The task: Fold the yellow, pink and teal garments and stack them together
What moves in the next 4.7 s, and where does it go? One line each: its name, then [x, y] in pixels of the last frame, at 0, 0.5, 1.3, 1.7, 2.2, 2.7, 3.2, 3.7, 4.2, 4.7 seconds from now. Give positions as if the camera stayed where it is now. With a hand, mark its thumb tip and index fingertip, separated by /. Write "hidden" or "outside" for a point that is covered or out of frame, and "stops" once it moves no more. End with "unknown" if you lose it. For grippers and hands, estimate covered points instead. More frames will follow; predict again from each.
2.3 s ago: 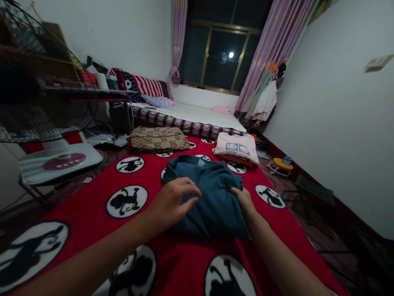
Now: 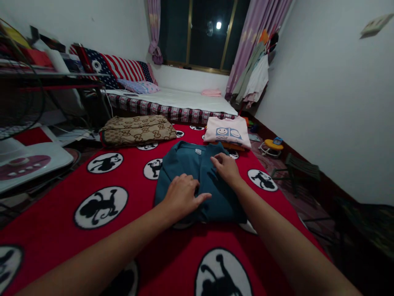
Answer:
teal garment: [202, 181] [199, 182] [197, 187] [197, 187] [197, 183] [196, 183] [195, 183] [196, 185] [202, 186] [202, 187]
left hand: [209, 195]/[199, 192] [216, 192]/[223, 189] [220, 197]/[225, 174] [223, 200]/[229, 183] [218, 189]/[215, 172] [214, 188]/[215, 175] [214, 186]/[215, 177] [210, 194]/[216, 185] [188, 167]/[182, 156] [193, 165]/[186, 154]
right hand: [211, 159]/[212, 161] [229, 162]/[227, 163] [226, 140]/[227, 138] [220, 147]/[223, 147] [232, 171]/[232, 171] [233, 167]/[234, 169] [231, 192]/[233, 191] [211, 174]/[208, 169] [211, 176]/[210, 171] [210, 177]/[212, 169]

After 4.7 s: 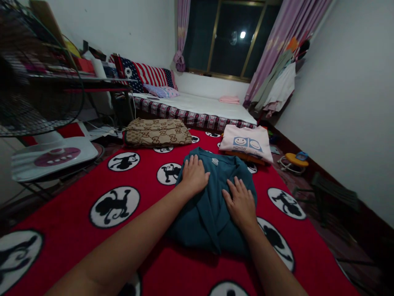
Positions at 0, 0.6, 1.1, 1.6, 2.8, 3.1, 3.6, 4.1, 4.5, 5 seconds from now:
right hand: [225, 191]/[227, 181] [225, 192]/[227, 182] [224, 192]/[227, 182] [225, 191]/[227, 182] [233, 180]/[233, 175] [240, 163]/[243, 163] [245, 168]/[243, 164] [219, 178]/[220, 170] [227, 177]/[227, 176] [224, 178]/[224, 175]

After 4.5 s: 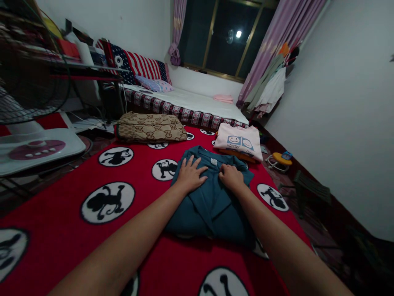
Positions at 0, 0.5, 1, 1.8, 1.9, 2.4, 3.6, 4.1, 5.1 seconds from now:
teal garment: [212, 195] [210, 196] [210, 196] [210, 196] [210, 196] [210, 196] [212, 192] [209, 197] [219, 186]
left hand: [207, 177]/[208, 167] [206, 177]/[207, 167] [206, 177]/[207, 167] [206, 177]/[207, 168] [206, 177]/[207, 168] [206, 177]/[207, 168] [191, 210]/[199, 195] [171, 243]/[181, 243] [233, 222]/[232, 196]
right hand: [221, 172]/[220, 171] [218, 174]/[218, 170] [217, 173]/[218, 170] [217, 173]/[218, 170] [217, 174]/[218, 170] [217, 174]/[218, 170] [232, 233]/[226, 214] [249, 249]/[234, 243] [224, 178]/[228, 172]

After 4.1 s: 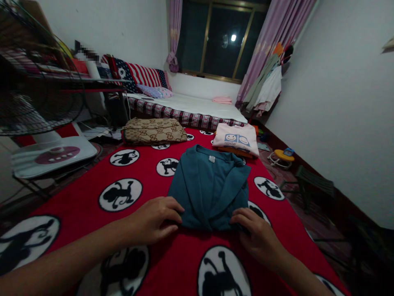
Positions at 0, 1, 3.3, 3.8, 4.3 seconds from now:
teal garment: [208, 187] [217, 178] [235, 133] [235, 134] [231, 131]
left hand: [175, 224]/[184, 224] [228, 205]/[228, 185] [200, 173]/[206, 170] stops
right hand: [244, 230]/[231, 225] [221, 170]/[225, 165] [243, 122]/[248, 124] [249, 127]/[263, 121] [242, 136]/[244, 131]

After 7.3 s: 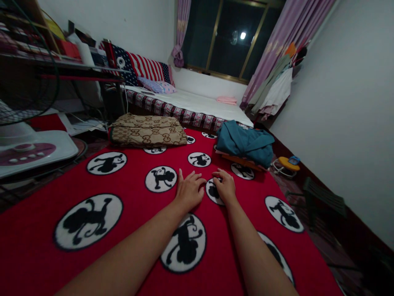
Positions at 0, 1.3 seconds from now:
left hand: [202, 188]/[207, 183] [136, 128]/[117, 124]

